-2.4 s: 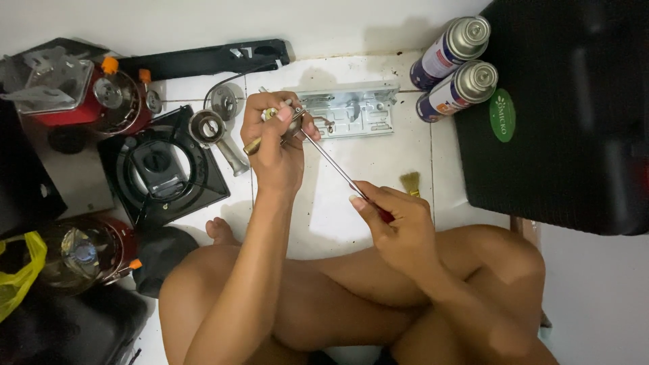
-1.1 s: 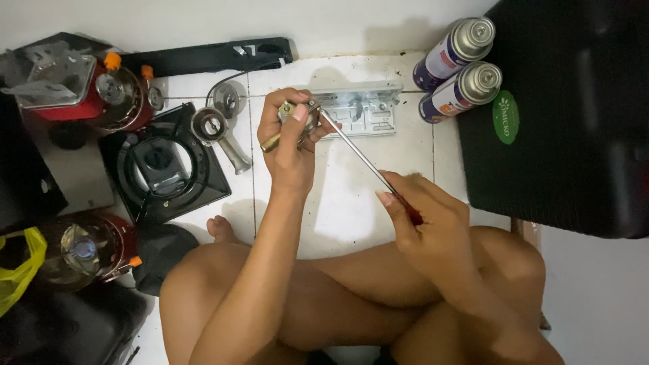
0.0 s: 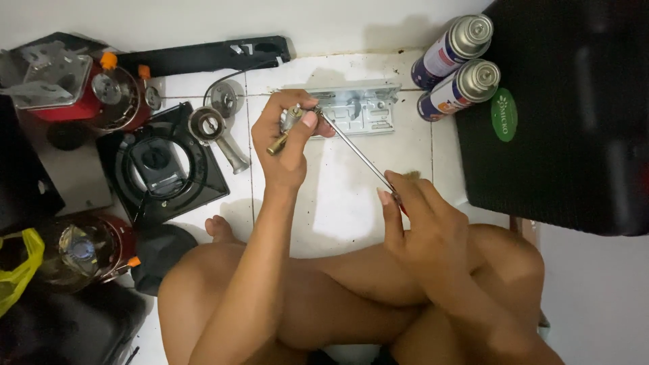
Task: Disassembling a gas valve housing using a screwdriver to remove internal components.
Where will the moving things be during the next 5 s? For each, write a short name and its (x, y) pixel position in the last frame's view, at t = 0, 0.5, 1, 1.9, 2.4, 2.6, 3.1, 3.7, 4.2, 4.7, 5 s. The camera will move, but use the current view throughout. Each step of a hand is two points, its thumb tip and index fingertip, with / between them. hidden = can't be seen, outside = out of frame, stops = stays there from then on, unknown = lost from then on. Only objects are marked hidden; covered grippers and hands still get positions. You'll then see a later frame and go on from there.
metal gas valve with brass stem: (298, 120) (300, 124) (295, 127) (292, 126) (289, 126) (282, 123) (288, 126) stops
red-handled screwdriver: (373, 170) (370, 180) (363, 187) (366, 184) (355, 190) (353, 183) (366, 183) (360, 189) stops
left hand: (310, 111)/(313, 106) (314, 119)/(314, 113) (305, 127)/(310, 117) (300, 129)/(304, 117) (300, 131)/(304, 117) (291, 122)/(295, 113) (300, 127)/(302, 115) (299, 132)/(304, 120) (297, 124)/(300, 115) (303, 129)/(304, 121) (303, 127)/(306, 119)
right hand: (380, 191)/(384, 173) (378, 196)/(373, 184) (384, 190)/(363, 203) (374, 196)/(379, 199) (373, 196)/(362, 196) (357, 205)/(370, 194) (369, 199)/(372, 184) (379, 195)/(360, 207) (366, 195)/(363, 178) (366, 195)/(353, 200) (371, 193)/(353, 199)

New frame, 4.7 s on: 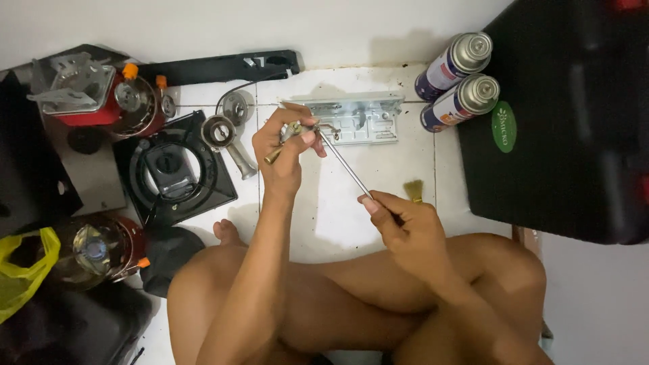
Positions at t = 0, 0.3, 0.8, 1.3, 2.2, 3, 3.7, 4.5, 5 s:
left hand: (311, 135)/(312, 127) (311, 133)/(313, 125) (310, 132)/(312, 125) (304, 128)/(308, 121) (266, 108)/(288, 108) (274, 110)/(292, 111) (275, 111)/(292, 112) (299, 114)/(310, 110) (290, 123)/(297, 121)
right hand: (371, 200)/(359, 204) (376, 198)/(359, 203) (375, 198)/(358, 204) (374, 195)/(357, 202) (365, 211)/(349, 199) (366, 212)/(353, 200) (366, 212)/(355, 199) (370, 210)/(363, 197) (364, 207)/(348, 212)

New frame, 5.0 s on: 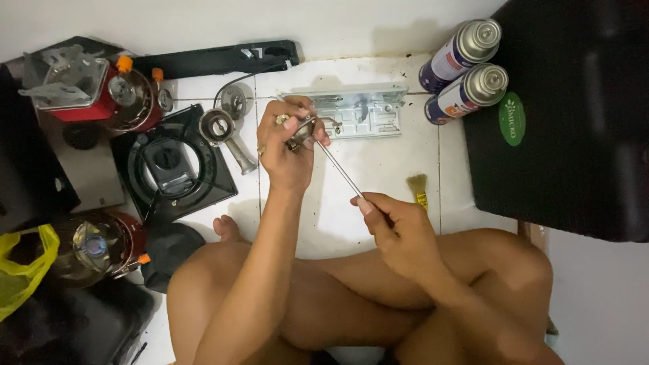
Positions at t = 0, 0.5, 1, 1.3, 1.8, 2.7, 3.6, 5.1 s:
metal gas valve with brass stem: (301, 129) (301, 130) (301, 130) (301, 130) (304, 124) (311, 129) stops
red-handled screwdriver: (361, 196) (356, 195) (356, 196) (357, 196) (367, 188) (366, 189) (381, 193) (373, 194)
left hand: (292, 117)/(299, 115) (295, 120)/(302, 118) (295, 121)/(303, 119) (294, 122)/(303, 119) (286, 107)/(305, 105) (298, 109)/(316, 109) (313, 109)/(329, 114) (304, 102)/(324, 114)
right hand: (367, 204)/(350, 209) (364, 202)/(344, 210) (366, 202)/(348, 207) (368, 200)/(350, 207) (383, 205)/(366, 200) (380, 204)/(363, 197) (383, 207)/(379, 202) (391, 197)/(376, 209)

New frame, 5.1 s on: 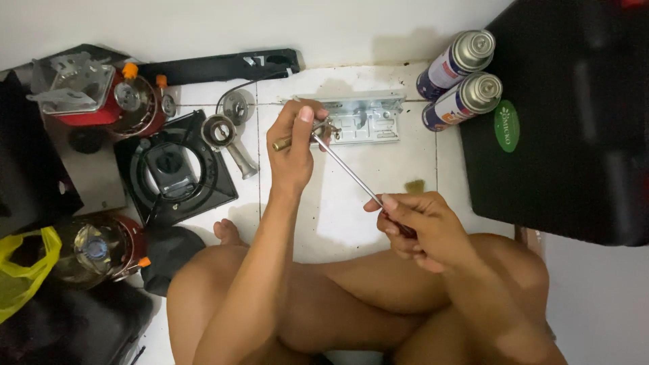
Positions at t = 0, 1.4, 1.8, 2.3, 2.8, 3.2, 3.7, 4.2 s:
metal gas valve with brass stem: (311, 133) (317, 128) (318, 129) (316, 121) (312, 125) (334, 137) (326, 129) (327, 122)
red-handled screwdriver: (371, 195) (380, 193) (382, 193) (387, 193) (393, 186) (403, 191) (413, 177) (414, 177)
left hand: (303, 105)/(323, 116) (315, 114)/(331, 115) (316, 109)/(333, 115) (314, 129)/(329, 104) (295, 140)/(330, 106) (270, 101)/(351, 116) (263, 105)/(335, 114) (340, 139)/(337, 107)
right hand: (389, 197)/(375, 209) (389, 212)/(389, 201) (401, 200)/(384, 208) (391, 225)/(400, 201) (407, 212)/(410, 185) (424, 217)/(422, 191) (421, 200)/(423, 181) (424, 197)/(425, 180)

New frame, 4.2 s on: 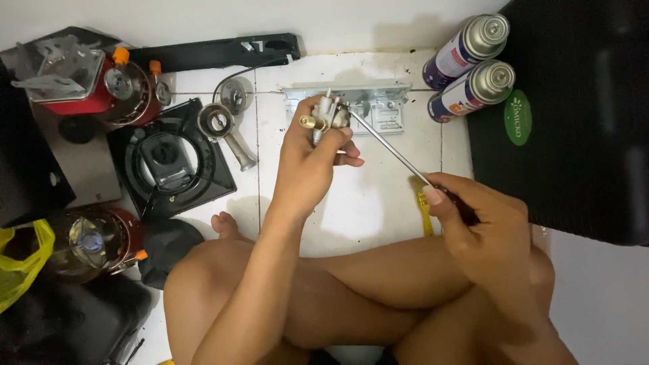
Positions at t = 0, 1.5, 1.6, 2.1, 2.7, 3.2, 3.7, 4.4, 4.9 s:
metal gas valve with brass stem: (329, 116) (322, 121) (317, 120) (313, 121) (311, 119) (320, 118) stops
red-handled screwdriver: (418, 173) (410, 173) (404, 177) (389, 185) (371, 188) (386, 184) (382, 182) (386, 179) (391, 174)
left hand: (341, 133)/(338, 100) (350, 130)/(333, 100) (343, 129)/(328, 98) (330, 132)/(325, 104) (320, 129)/(317, 101) (329, 132)/(327, 104) (325, 135)/(324, 108) (327, 137)/(326, 115) (327, 132)/(321, 111)
right hand: (429, 194)/(429, 177) (420, 196)/(423, 173) (416, 201)/(417, 176) (398, 203)/(393, 193) (386, 196)/(370, 208) (388, 201)/(388, 186) (393, 195)/(387, 191) (391, 190)/(390, 181) (410, 165)/(396, 184)

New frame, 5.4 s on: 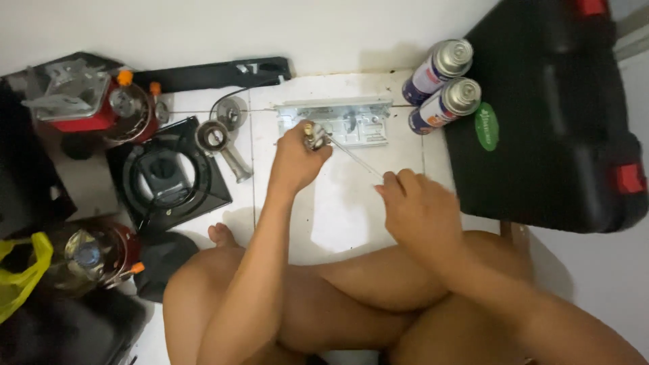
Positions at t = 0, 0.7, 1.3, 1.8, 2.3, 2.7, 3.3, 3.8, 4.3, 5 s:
metal gas valve with brass stem: (316, 137) (319, 129) (318, 128) (311, 124) (314, 125) (317, 126) (323, 133) (315, 127) (319, 130) (321, 124)
red-handled screwdriver: (377, 174) (386, 172) (387, 168) (381, 160) (385, 160) (391, 165) (388, 180) (381, 171) (386, 170) (393, 186)
left hand: (326, 148)/(321, 135) (332, 137)/(326, 126) (336, 140)/(332, 129) (331, 131)/(327, 118) (332, 133)/(329, 120) (332, 132)/(326, 119) (334, 143)/(329, 124) (329, 136)/(324, 121) (331, 141)/(326, 126) (290, 104)/(330, 102)
right hand: (378, 186)/(388, 178) (386, 182)/(400, 172) (388, 174)/(409, 168) (387, 172)/(397, 161) (392, 172)/(404, 165) (404, 182)/(410, 169) (402, 177)/(392, 195) (389, 183)/(398, 180) (399, 182)/(396, 176) (399, 200)/(394, 194)

